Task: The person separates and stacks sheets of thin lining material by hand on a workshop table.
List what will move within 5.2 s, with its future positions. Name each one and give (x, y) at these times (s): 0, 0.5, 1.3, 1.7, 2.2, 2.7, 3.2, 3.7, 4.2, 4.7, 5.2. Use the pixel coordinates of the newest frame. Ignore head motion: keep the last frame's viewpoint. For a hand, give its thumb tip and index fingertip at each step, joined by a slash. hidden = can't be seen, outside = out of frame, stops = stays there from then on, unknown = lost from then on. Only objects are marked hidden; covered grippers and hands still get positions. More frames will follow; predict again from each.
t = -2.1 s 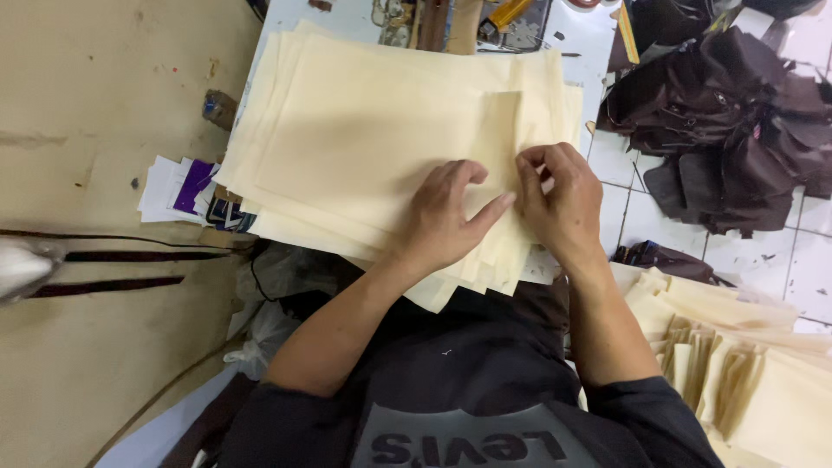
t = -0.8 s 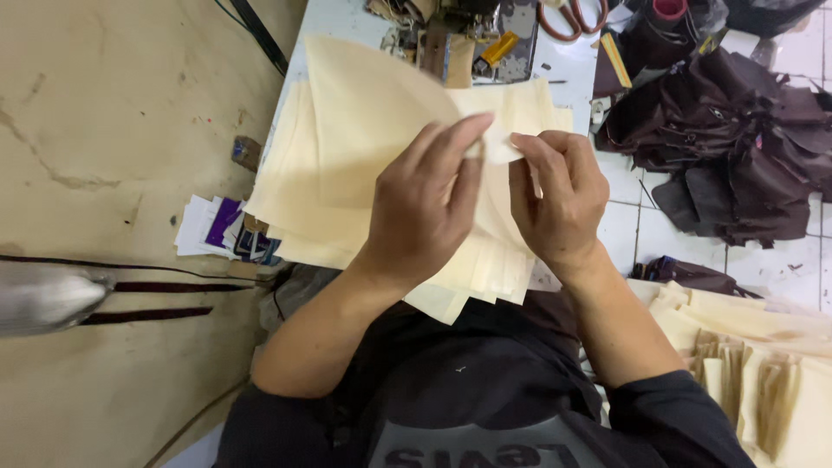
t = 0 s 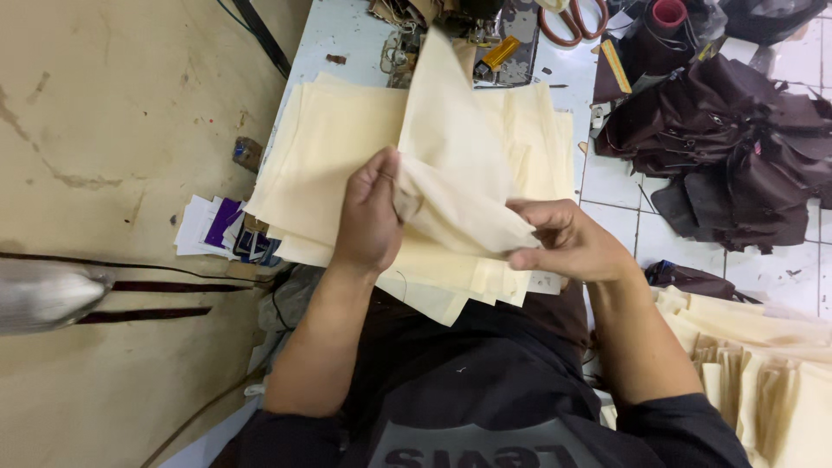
cream fabric lining pouch: (452, 162) (432, 165) (451, 195) (464, 194) (469, 209) (485, 198) (481, 201) (479, 196) (461, 196) (448, 192) (442, 183)
left hand: (414, 187)/(419, 179) (412, 208)/(416, 171) (407, 189)/(412, 169) (427, 192)/(431, 175) (435, 198)/(436, 176) (461, 200)/(466, 176) (483, 229)/(475, 204) (478, 238)/(473, 236) (457, 227)/(455, 203) (461, 223)/(458, 193) (439, 195)/(434, 162)
right hand: (505, 264)/(511, 255) (478, 224)/(458, 216) (482, 226)/(470, 220) (486, 235)/(489, 207) (489, 223)/(495, 207) (521, 169)/(505, 165) (504, 164)/(508, 155) (501, 162)/(504, 160) (476, 159)/(482, 171) (460, 157)/(473, 173) (482, 183)/(472, 188)

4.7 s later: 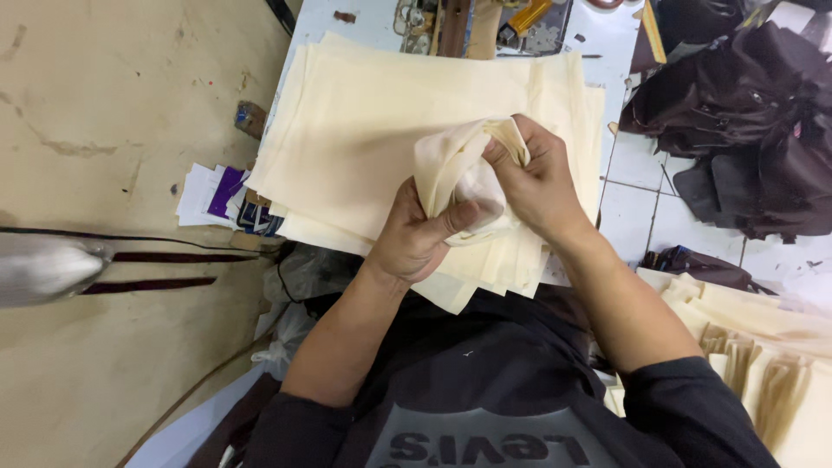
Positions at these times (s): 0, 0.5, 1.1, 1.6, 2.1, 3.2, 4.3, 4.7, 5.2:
cream fabric lining pouch: (465, 175) (460, 167) (461, 177) (475, 152) (480, 142) (462, 183) (326, 342) (338, 393) (309, 398)
left hand: (477, 209)/(475, 176) (456, 179)/(452, 142) (444, 176)/(445, 144) (460, 163)/(452, 116) (407, 165)/(411, 149) (467, 189)/(461, 166) (325, 355)/(345, 344) (367, 417)/(363, 386) (311, 422)/(320, 387)
right hand: (481, 137)/(494, 156) (505, 172)/(493, 175) (516, 174)/(506, 183) (550, 166)/(517, 138) (559, 126)/(597, 83) (490, 162)/(496, 163) (335, 332)/(345, 328) (328, 368)/(339, 364) (311, 363)/(323, 359)

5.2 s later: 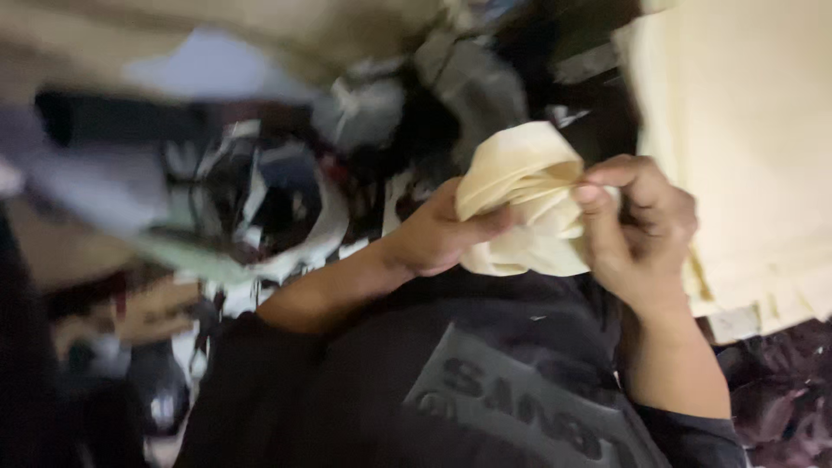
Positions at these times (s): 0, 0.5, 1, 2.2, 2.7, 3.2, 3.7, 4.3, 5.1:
cream fabric lining pouch: (526, 202) outside outside outside outside outside outside outside outside
left hand: (513, 222)/(533, 202) outside outside outside outside outside outside outside outside
right hand: (587, 180)/(588, 188) outside outside outside outside outside outside outside (773, 317)/(787, 313)

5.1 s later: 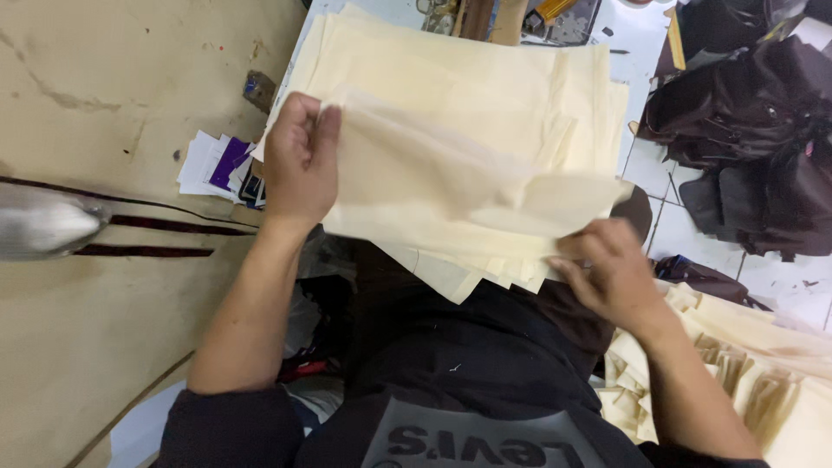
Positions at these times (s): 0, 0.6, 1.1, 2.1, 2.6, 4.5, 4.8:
cream fabric lining pouch: (455, 179) (479, 173) (472, 131) (458, 141) (463, 156) hidden outside
left hand: (329, 108)/(322, 133) (300, 116)/(340, 104) (359, 190)/(361, 168) (406, 136)/(358, 86) (439, 232)/(410, 170) (495, 184)/(504, 149) (520, 189)/(530, 156)
right hand: (565, 257)/(573, 241) (671, 68)/(635, 99) (596, 133)/(591, 117) (524, 121)/(552, 76) (506, 220)/(526, 166) unknown

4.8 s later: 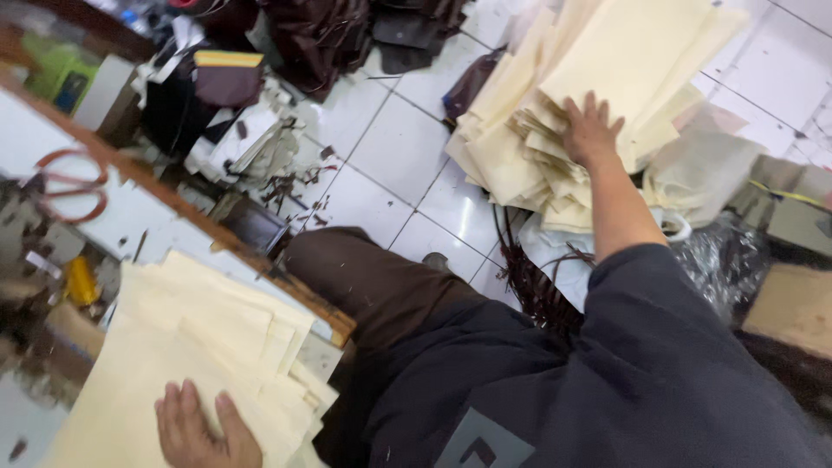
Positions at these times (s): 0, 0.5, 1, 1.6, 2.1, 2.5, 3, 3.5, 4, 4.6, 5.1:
cream fabric lining pouch: (630, 58) (549, 165) stops
cream fabric lining pouch: (195, 377) (195, 377) outside outside (98, 466) outside outside outside outside outside outside
left hand: (220, 397)/(186, 386) (225, 402)/(191, 389) (215, 403)/(194, 398) outside (212, 433)/(169, 431) outside outside outside outside outside outside
right hand: (562, 126)/(566, 96) (317, 208)/(313, 207) (202, 395)/(185, 392) (168, 430)/(114, 413) (172, 376)/(169, 381) (133, 417)/(150, 404) (116, 459)/(91, 455) (138, 428)/(135, 431) (110, 389)/(101, 384) (121, 381)/(132, 386) (118, 369)/(132, 386)

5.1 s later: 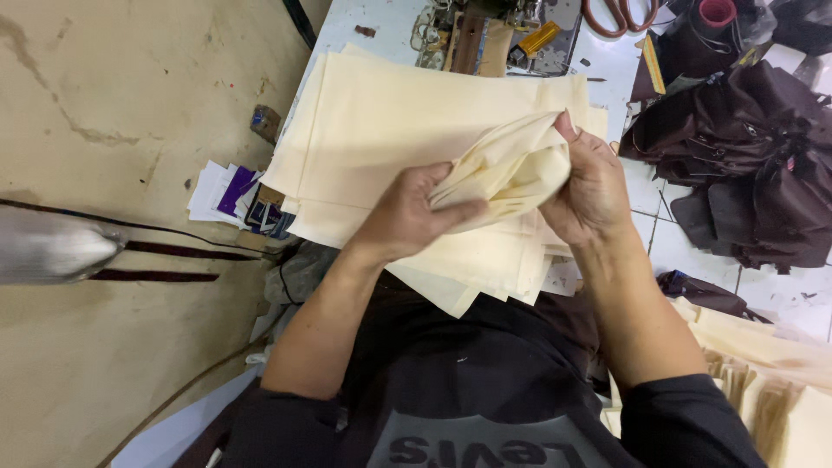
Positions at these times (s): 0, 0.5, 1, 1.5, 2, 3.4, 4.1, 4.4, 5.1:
cream fabric lining pouch: (504, 172) (501, 180) (500, 175) (503, 181) (487, 174) (475, 190) (478, 194) (479, 177) (471, 191)
left hand: (484, 202)/(481, 182) (470, 186)/(473, 166) (469, 175)/(470, 159) (490, 200)/(490, 173) (472, 180)/(477, 153) (482, 201)/(491, 169) (489, 202)/(491, 172) (440, 184)/(443, 168) (453, 227)/(433, 200)
right hand: (572, 119)/(543, 130) (553, 132)/(538, 146) (536, 129)/(523, 150) (535, 140)/(536, 155) (535, 184)/(527, 156) (520, 165)/(520, 183) (526, 168)/(519, 176) (564, 149)/(556, 140) (525, 167)/(524, 167)

